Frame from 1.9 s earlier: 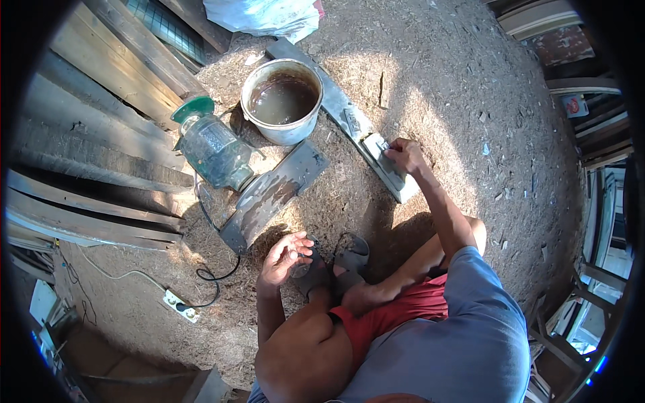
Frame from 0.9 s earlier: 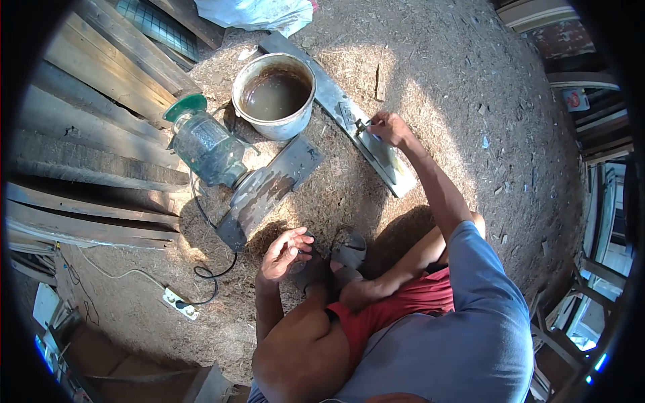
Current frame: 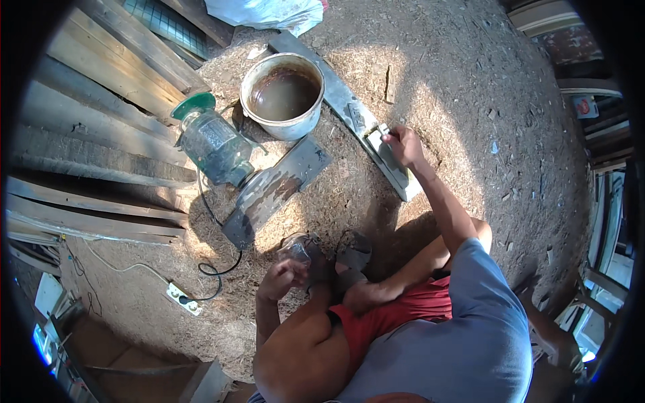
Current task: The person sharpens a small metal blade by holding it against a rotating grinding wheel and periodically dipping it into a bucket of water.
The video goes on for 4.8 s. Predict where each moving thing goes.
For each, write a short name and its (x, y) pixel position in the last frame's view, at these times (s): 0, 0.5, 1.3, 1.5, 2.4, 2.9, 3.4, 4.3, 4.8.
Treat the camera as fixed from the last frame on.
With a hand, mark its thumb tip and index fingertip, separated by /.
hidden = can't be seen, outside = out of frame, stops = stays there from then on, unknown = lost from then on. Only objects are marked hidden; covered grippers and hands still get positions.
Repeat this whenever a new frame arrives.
small slotted metal blade: (384, 132) (361, 161) (314, 220) (313, 214) (312, 217) (310, 217) (268, 243) (268, 245) (265, 255)
clear plastic cup: (298, 250) (276, 267) stops
left hand: (292, 274)/(302, 266) (307, 234)/(304, 224) (298, 219)/(298, 209) (312, 227)/(304, 208) (315, 226)/(316, 206) (313, 223)/(315, 209) (273, 246)/(268, 228) (258, 273)/(263, 228) (262, 267)/(277, 247)
right hand: (385, 135)/(390, 136) (363, 153)/(361, 158) (323, 226)/(322, 227) (321, 220)/(321, 222) (323, 214)/(323, 228) (320, 215)/(319, 225) (275, 237)/(279, 246) (281, 247)/(278, 245) (280, 256)/(274, 253)

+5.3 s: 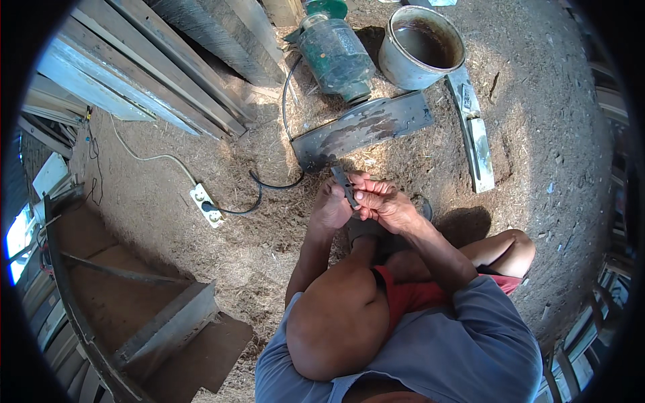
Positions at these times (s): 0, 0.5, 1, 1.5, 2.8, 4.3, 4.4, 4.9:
small slotted metal blade: (345, 187) (349, 187) (367, 149) (365, 126) (353, 120) stops
left hand: (332, 190)/(357, 180) (339, 185)/(355, 167) (350, 156)/(348, 152) (351, 136)/(344, 135) (340, 129)/(336, 127) stops
right hand: (358, 194)/(350, 185) (363, 193)/(356, 192) (386, 149)/(384, 152) (383, 126)/(380, 128) (368, 114)/(368, 116) (375, 110)/(374, 112) (375, 111)/(374, 112) (371, 113)/(369, 115)

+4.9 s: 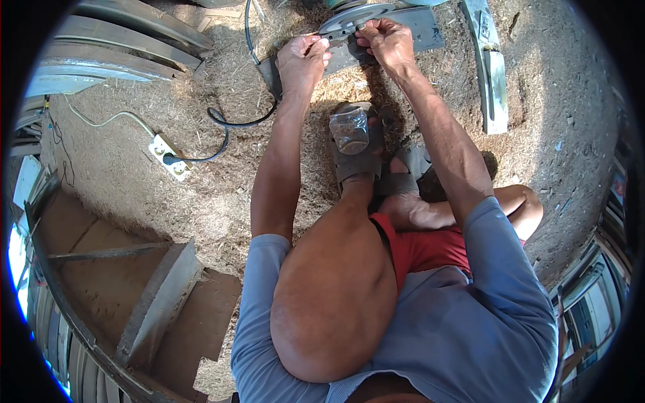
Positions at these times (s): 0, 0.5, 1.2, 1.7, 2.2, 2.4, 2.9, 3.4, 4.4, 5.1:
small slotted metal blade: (342, 33) (338, 35) (345, 33) (351, 32) (353, 30) (353, 30) (351, 30) (352, 30) (352, 34) (352, 81)
left hand: (325, 42)/(322, 40) (322, 43)/(320, 40) (327, 41)/(324, 38) (330, 40)/(328, 37) (334, 39)/(328, 40) (333, 40)/(329, 39) (332, 40)/(327, 41) (333, 39)/(328, 41) (330, 46)/(327, 43) (335, 69)/(333, 57)
right hand: (363, 26)/(361, 29) (360, 29)/(358, 31) (368, 26)/(365, 27) (371, 25)/(369, 27) (374, 24)/(372, 27) (374, 23)/(372, 27) (373, 25)/(371, 27) (373, 25)/(370, 28) (371, 29)/(368, 34) (368, 90)/(363, 88)

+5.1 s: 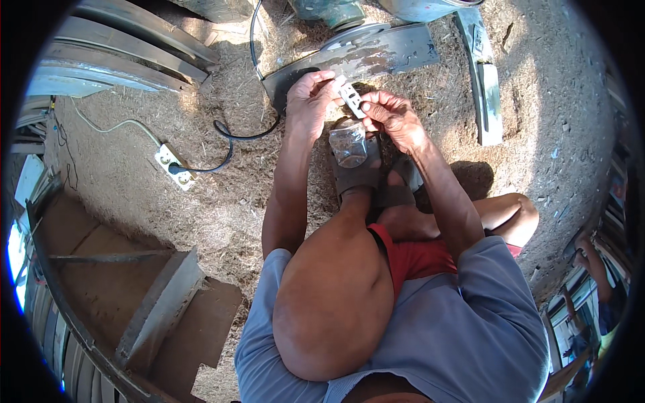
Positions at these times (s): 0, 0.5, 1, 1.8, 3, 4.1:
small slotted metal blade: (351, 97) (352, 91) (337, 108) (336, 112) (329, 110) (364, 110)
left hand: (335, 85)/(333, 74) (354, 106)/(353, 92) (325, 108)/(352, 97) (317, 105)/(341, 98) (327, 123)/(351, 105) (336, 85)/(345, 63)
right hand: (366, 106)/(362, 103) (370, 101)/(364, 98) (356, 120)/(348, 116) (353, 121)/(345, 122) (347, 120)/(337, 115) (386, 131)/(380, 125)

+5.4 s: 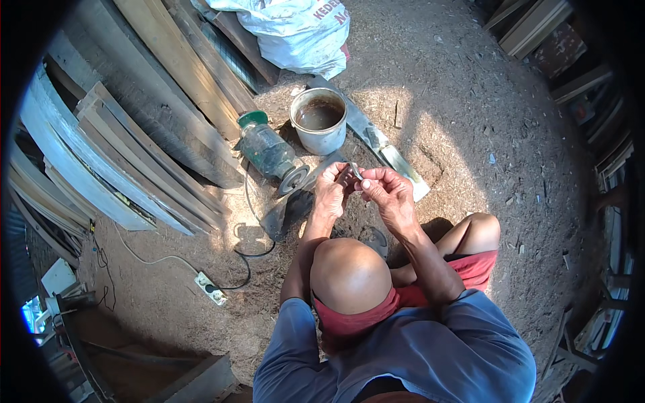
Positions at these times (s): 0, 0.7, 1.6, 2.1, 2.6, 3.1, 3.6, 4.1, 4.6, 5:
small slotted metal blade: (354, 173) (352, 174) (340, 186) (311, 199) (302, 194) (299, 193) (300, 192) (302, 190) stops
left hand: (350, 168)/(350, 168) (349, 169)/(350, 170) (328, 196)/(326, 196) (307, 210)/(305, 212) (296, 205)/(294, 206) (293, 204)/(292, 204) (294, 201)/(292, 201) (294, 200)/(293, 200) (297, 197)/(297, 198) (298, 197)/(299, 200)
right hand: (363, 183)/(363, 175) (363, 182)/(360, 176) (354, 180)/(352, 183) (322, 190)/(323, 193) (311, 187)/(314, 188) (308, 185)/(311, 188) (309, 184)/(310, 186) (311, 182)/(311, 184) stops

